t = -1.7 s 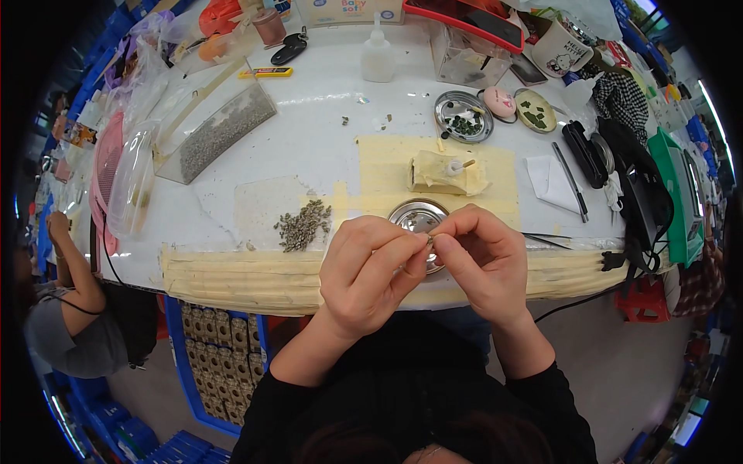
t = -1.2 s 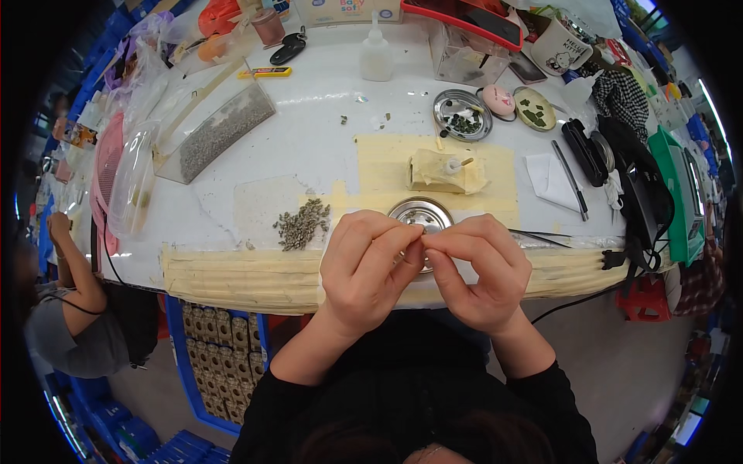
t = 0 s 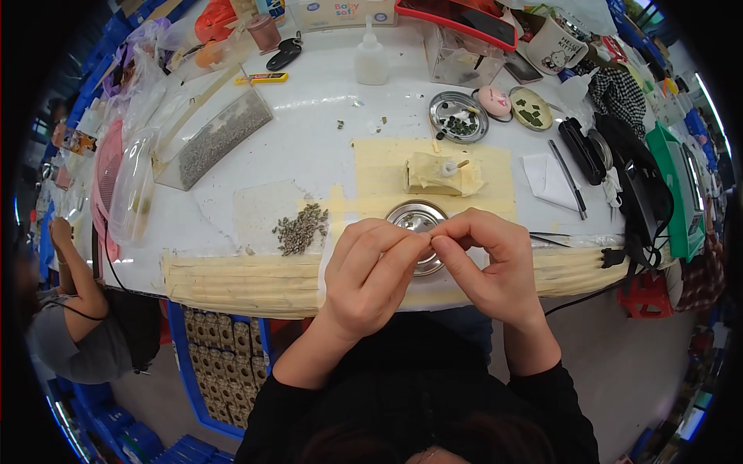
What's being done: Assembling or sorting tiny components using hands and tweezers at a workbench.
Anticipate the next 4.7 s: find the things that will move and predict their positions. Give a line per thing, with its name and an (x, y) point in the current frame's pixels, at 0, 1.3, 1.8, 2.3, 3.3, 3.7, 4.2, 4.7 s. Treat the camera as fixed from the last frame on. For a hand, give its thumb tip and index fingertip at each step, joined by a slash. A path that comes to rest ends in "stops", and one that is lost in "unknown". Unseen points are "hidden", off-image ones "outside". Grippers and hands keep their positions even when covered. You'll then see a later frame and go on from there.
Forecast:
tiny metal component: (431, 237) (426, 248) (427, 250) (427, 236) (423, 253) (413, 243) (409, 228) (413, 232)
left hand: (415, 247)/(421, 233) (415, 254)/(417, 242) (416, 255)/(419, 243) (416, 241)/(416, 229) (412, 258)/(413, 247) (407, 249)/(402, 235) (398, 240)/(396, 225) unknown
right hand: (434, 242)/(436, 237) (431, 248)/(423, 244) (430, 246)/(422, 246) (433, 241)/(435, 236) (429, 243)/(415, 252) (441, 227)/(413, 240) (556, 188)/(497, 192) (582, 207)/(514, 163)

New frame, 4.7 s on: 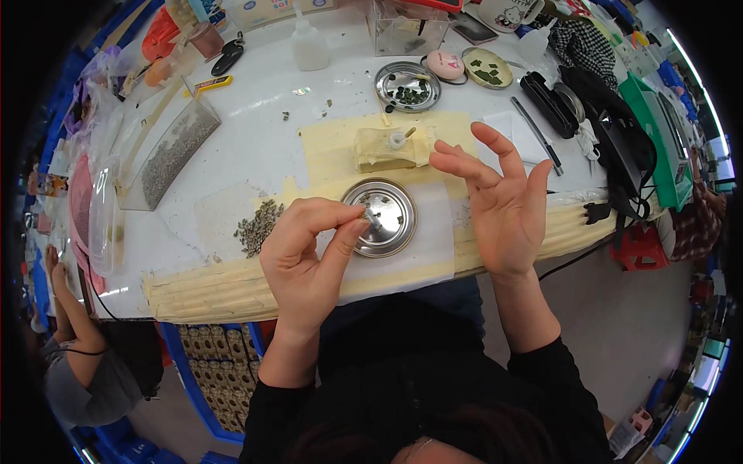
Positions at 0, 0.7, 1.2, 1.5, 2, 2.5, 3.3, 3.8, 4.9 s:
tiny metal component: (368, 213) (374, 218) (365, 222) (371, 220) (374, 218) (370, 219) (373, 217) (378, 224) (391, 232)
right hand: (552, 161)/(470, 125) (403, 223)/(405, 213) (378, 232)/(381, 226) (382, 227)/(386, 219) (383, 222)/(389, 215) (380, 221)/(386, 215) (384, 218)/(388, 210) (387, 228)/(391, 220) (399, 235)/(403, 230)

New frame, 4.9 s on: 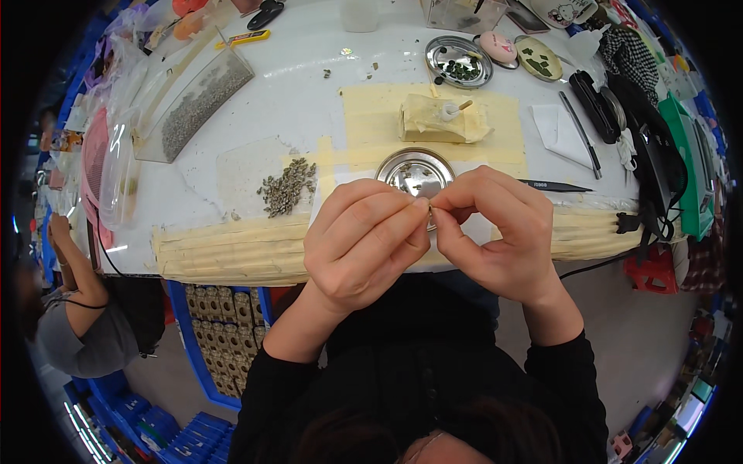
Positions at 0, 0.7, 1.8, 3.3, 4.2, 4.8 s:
tiny metal component: (431, 208) (414, 200) (447, 219) (455, 218) (453, 219) (455, 209)
left hand: (414, 217)/(419, 200) (402, 210)/(400, 197) (435, 231)/(439, 219) (441, 224)/(443, 217) (438, 228)/(444, 220) (439, 223)/(437, 214)
right hand: (439, 212)/(445, 207) (469, 196)/(473, 189) (460, 227)/(459, 209) (460, 224)/(465, 212) (463, 228)/(468, 216) (463, 216)/(466, 202)

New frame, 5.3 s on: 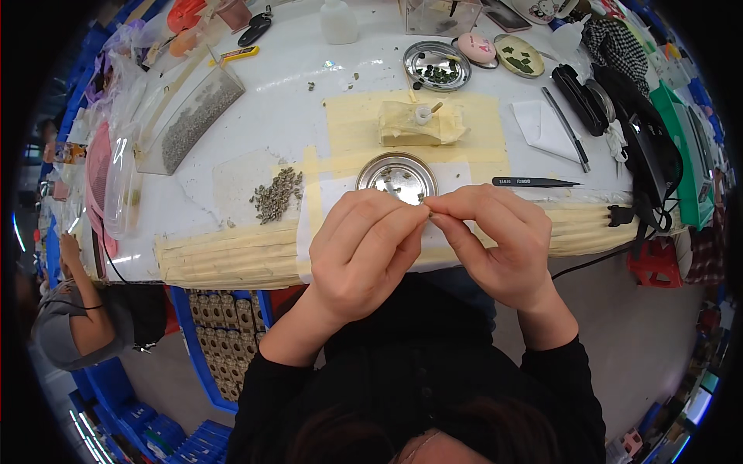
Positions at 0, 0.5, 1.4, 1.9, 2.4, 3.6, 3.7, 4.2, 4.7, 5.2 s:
tiny metal component: (426, 205) (425, 217) (423, 222) (419, 220) (421, 221) (428, 221) (425, 215) (352, 215) hidden hidden
left hand: (411, 218)/(418, 205) (401, 223)/(411, 208) (391, 236)/(408, 212) (398, 229)/(405, 213) (399, 227)/(406, 217) (417, 231)/(416, 221) (419, 232)/(416, 221) (348, 226)/(345, 222) (434, 226)/(431, 221) (435, 204)/(445, 185)
right hand: (437, 216)/(438, 202) (431, 229)/(433, 224) (430, 237)/(431, 234) (427, 230)/(434, 229) (428, 233)/(432, 228) (439, 225)/(441, 213) (439, 220)/(440, 213) (475, 216)/(474, 209) (494, 204)/(497, 196) (497, 204)/(502, 193)

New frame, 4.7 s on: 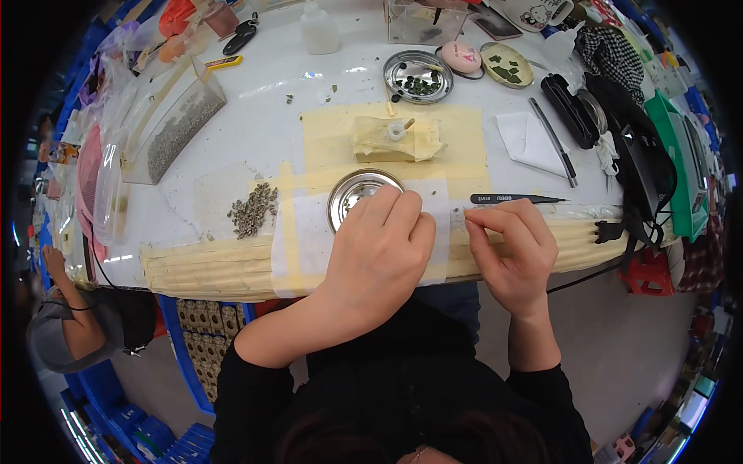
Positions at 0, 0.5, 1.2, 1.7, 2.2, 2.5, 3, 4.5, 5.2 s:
black tweezers: (515, 198) (515, 198) (515, 198) (515, 198) (516, 205) (578, 223) (522, 218) (519, 187) (497, 229)
tiny metal component: hidden hidden (421, 205) (411, 213) (374, 212) (373, 206) (380, 214) (379, 212) (374, 168)
left hand: (410, 244)/(406, 239) (411, 223)/(421, 204) (413, 219)/(411, 197) (398, 222)/(399, 212) (363, 217)/(364, 211) (362, 214)/(363, 208) (367, 224)/(368, 212) (373, 220)/(366, 210) (359, 175)/(375, 173)
right hand: (473, 222)/(476, 215) (476, 222)/(481, 212) (432, 224)/(427, 191) (438, 236)/(427, 203) (529, 214)/(531, 193) (553, 213)/(556, 196) (475, 211)/(474, 192) (484, 175)/(471, 173) (449, 233)/(444, 201)

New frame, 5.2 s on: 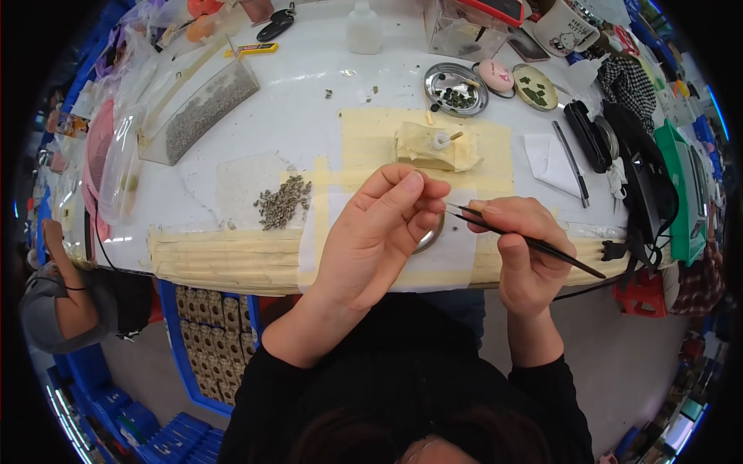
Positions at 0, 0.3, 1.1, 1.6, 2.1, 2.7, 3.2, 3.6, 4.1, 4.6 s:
black tweezers: (527, 240) (487, 297) (464, 321) (526, 242) (519, 224) (524, 239) (520, 244) (517, 248) (524, 209) (530, 241)
tiny metal component: (419, 173) (409, 173) (428, 191) (429, 201) (435, 206) (430, 202) (428, 202) (427, 202) (439, 222) (435, 221)
tiny gray piece: hidden hidden hidden (438, 227) (437, 223) (441, 221) (433, 220) (430, 218) (448, 215) (439, 220)
left hand: (405, 177)/(419, 177) (394, 171)/(419, 178) (411, 191)/(427, 191) (411, 207)/(423, 203) (419, 204)/(428, 205) (412, 204)/(424, 203) (413, 205)/(423, 200) (412, 207)/(420, 200) (429, 230)/(423, 216) (422, 226)/(421, 224)
right hand: (487, 240)/(484, 211) (435, 281)/(442, 248) (435, 275)/(429, 261) (503, 230)/(480, 218) (509, 211)/(472, 207) (511, 235)/(482, 213) (493, 237)/(475, 219) (489, 239)/(473, 220) (532, 194)/(485, 196) (524, 232)/(484, 213)

